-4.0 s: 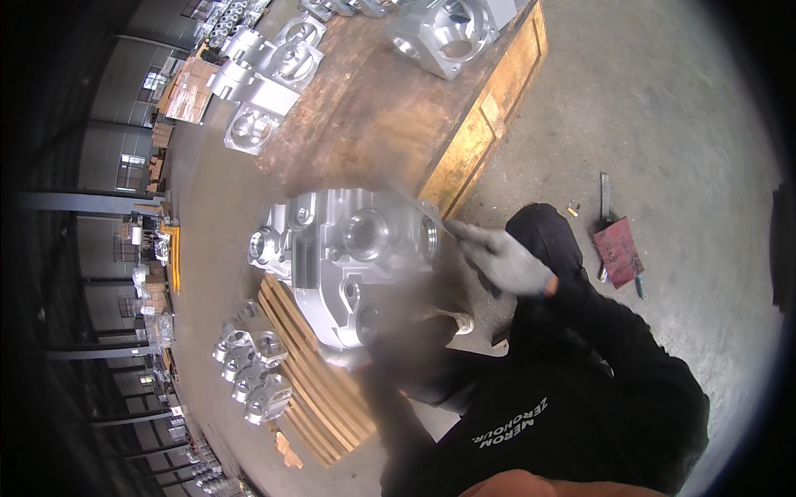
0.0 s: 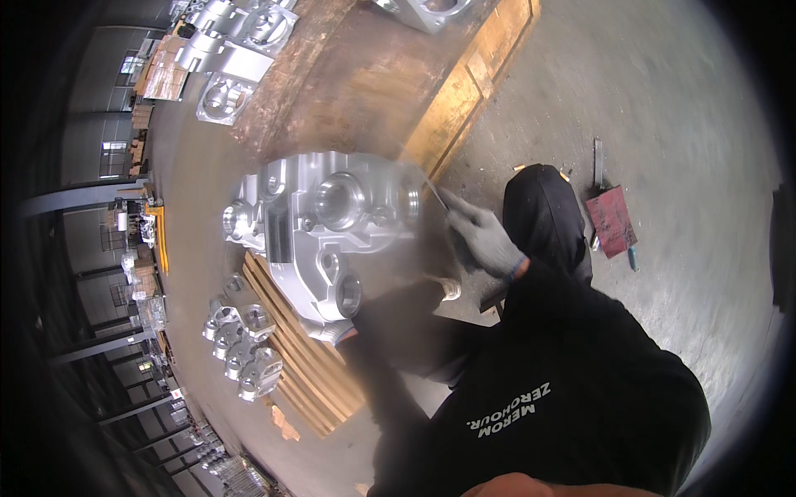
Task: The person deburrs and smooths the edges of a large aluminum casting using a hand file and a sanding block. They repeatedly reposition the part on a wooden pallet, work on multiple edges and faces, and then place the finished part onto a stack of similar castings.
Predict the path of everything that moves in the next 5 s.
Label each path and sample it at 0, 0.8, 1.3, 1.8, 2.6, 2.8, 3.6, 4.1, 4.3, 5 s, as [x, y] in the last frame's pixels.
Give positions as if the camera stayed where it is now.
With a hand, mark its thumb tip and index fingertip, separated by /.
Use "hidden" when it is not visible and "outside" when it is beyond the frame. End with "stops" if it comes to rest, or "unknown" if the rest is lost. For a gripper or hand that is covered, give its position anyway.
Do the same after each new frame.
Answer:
flat metal hand file: [433, 190] [417, 186] [289, 158] [209, 186] hidden hidden hidden hidden hidden hidden
large aluminum casting: hidden [327, 223] [329, 207] [333, 190] [316, 213] [305, 225] [327, 215] [336, 197] [346, 189] [348, 203]
right hand: [448, 211]/[438, 188] [462, 234]/[449, 205] [381, 170]/[335, 138] [213, 187]/[213, 168] [211, 200]/[217, 187] [213, 215]/[215, 200] [224, 229]/[220, 221] [218, 231]/[214, 227] [218, 242]/[217, 240] [238, 243]/[238, 239]

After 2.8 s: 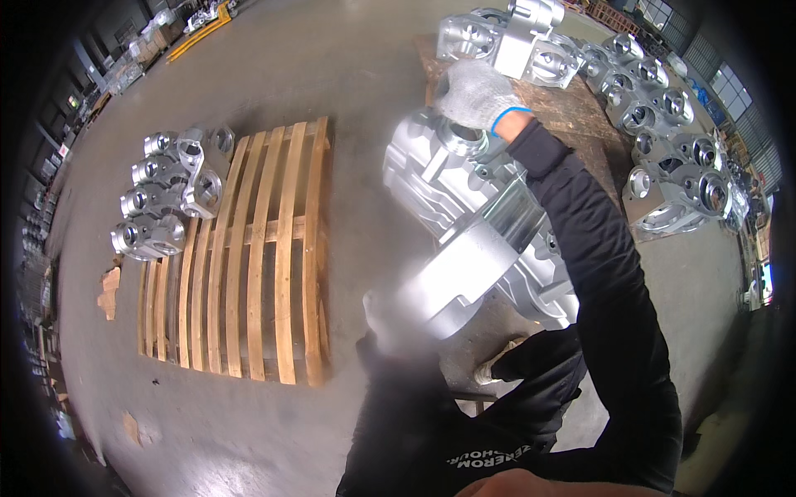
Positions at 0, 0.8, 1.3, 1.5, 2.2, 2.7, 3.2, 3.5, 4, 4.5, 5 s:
flat metal hand file: hidden hidden hidden hidden hidden hidden hidden hidden hidden [482, 126] [506, 139]
large aluminum casting: [480, 221] [484, 231] [489, 225] [491, 226] [488, 238] [485, 237] [487, 218] stops
left hand: [381, 278]/[401, 280] [376, 284]/[392, 270] [387, 291]/[396, 279] [392, 288]/[398, 278] [400, 285]/[398, 275] [399, 278]/[385, 267] [377, 274]/[381, 271] [375, 279]/[382, 270] [377, 276]/[386, 263] [372, 275]/[386, 268] [372, 272]/[384, 270]
right hand: [440, 98]/[451, 94] [443, 125]/[441, 113] [436, 117]/[434, 107] [415, 120]/[410, 115] [403, 144]/[403, 139] [388, 176]/[390, 175] [492, 84]/[491, 82] [476, 91]/[474, 91] [493, 107]/[492, 107] [499, 122]/[504, 126] [512, 144]/[521, 138]

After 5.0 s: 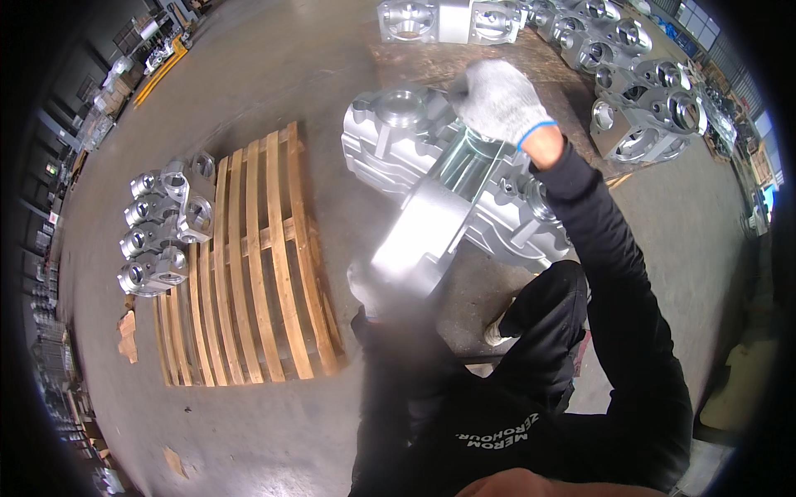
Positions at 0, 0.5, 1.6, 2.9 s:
flat metal hand file: [444, 99] [445, 88] hidden [463, 101]
left hand: [355, 252]/[366, 248] [358, 249]/[369, 246] [351, 246]/[362, 237] [345, 247]/[354, 234]
right hand: [449, 103]/[459, 95] [467, 95]/[477, 93] [453, 96]/[455, 91] [485, 115]/[485, 112]

